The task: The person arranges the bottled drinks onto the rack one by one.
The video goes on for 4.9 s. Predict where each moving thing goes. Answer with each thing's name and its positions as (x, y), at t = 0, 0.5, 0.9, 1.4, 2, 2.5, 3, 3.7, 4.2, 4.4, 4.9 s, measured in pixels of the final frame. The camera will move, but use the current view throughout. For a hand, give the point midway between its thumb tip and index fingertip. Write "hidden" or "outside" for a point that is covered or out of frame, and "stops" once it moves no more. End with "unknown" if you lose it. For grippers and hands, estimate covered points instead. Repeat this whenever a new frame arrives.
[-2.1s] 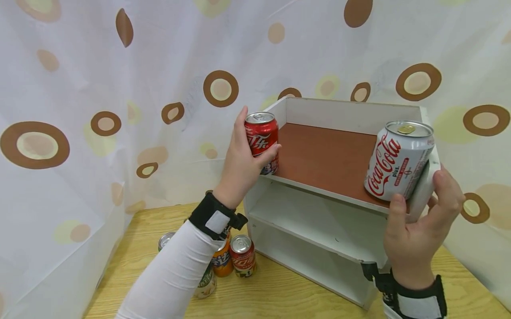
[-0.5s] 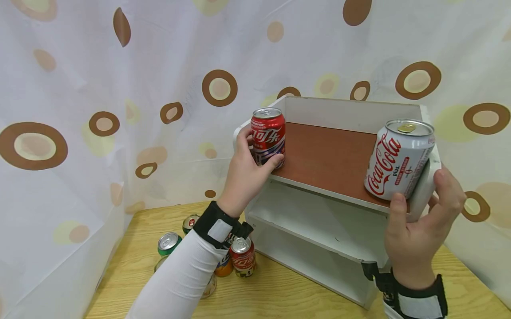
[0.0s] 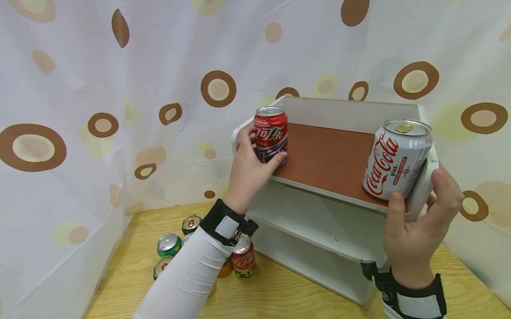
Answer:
red Coca-Cola can with blue band: (271, 138) (271, 138) (271, 138) (282, 140) (307, 144) (327, 147) (346, 149) stops
left hand: (276, 139) (271, 140) (271, 145) (282, 148) (305, 153) (322, 156) (338, 161) (336, 163) (296, 172) (274, 182) (257, 214)

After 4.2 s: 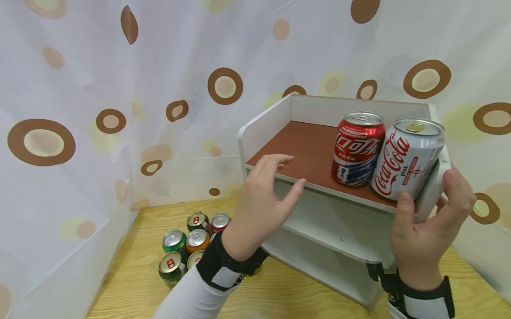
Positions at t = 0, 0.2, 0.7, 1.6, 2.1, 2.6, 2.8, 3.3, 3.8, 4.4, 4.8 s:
left hand: (303, 171) (280, 181) (262, 212) (263, 237) (264, 240) (264, 242) (263, 243) (264, 244) (266, 246) stops

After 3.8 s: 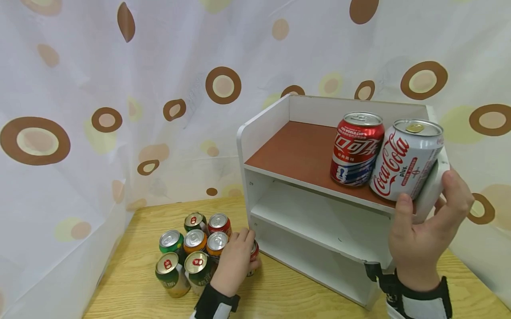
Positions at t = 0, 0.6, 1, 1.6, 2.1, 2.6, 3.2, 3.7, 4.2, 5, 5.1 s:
red Coca-Cola can with yellow band: (252, 254) (253, 254) (254, 254) (252, 254) (252, 252) (246, 231) (242, 200) (242, 185) (246, 165) (257, 154) (257, 154)
left hand: (264, 246) (267, 248) (265, 247) (266, 248) (265, 244) (259, 222) (255, 192) (253, 176) (257, 157) (264, 144) (266, 144)

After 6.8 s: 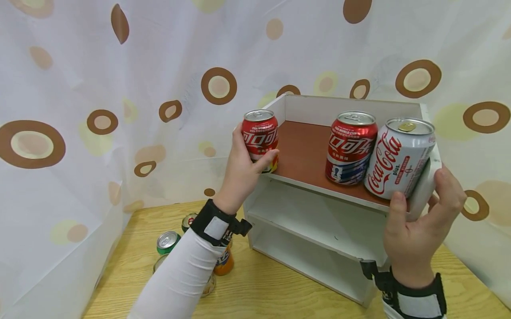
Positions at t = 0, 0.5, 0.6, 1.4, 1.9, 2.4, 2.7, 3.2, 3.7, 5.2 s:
red Coca-Cola can with yellow band: (261, 142) (260, 141) (261, 140) (266, 138) (268, 138) (271, 138) (272, 138) (271, 138) (272, 138) (310, 142)
left hand: (269, 136) (267, 142) (266, 143) (270, 139) (272, 137) (273, 137) (272, 137) (271, 143) (272, 144) (306, 151)

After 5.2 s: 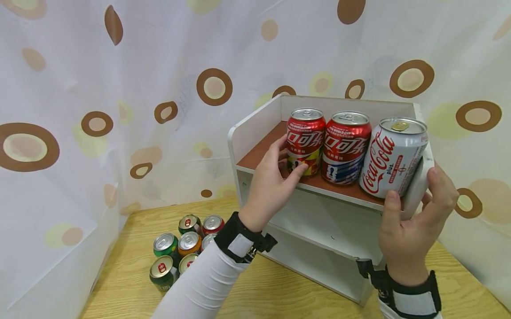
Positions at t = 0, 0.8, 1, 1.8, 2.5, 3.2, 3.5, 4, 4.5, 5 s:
left hand: (302, 151) (286, 167) (269, 179) (213, 233) (206, 255) (209, 258) (212, 261) (213, 262) (212, 262) (209, 263)

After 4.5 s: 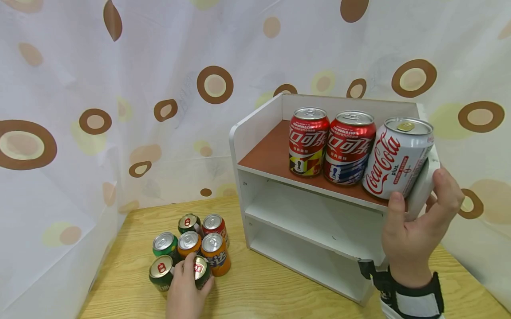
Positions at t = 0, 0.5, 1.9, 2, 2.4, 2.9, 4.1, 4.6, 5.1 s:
green and white beer can with gold top: (201, 274) (201, 274) (208, 228) (213, 223) (226, 200) (237, 178) (257, 144) (264, 141) (269, 139)
left hand: (213, 261) (209, 263) (211, 216) (214, 209) (229, 187) (245, 162) (266, 128) (273, 125) (277, 123)

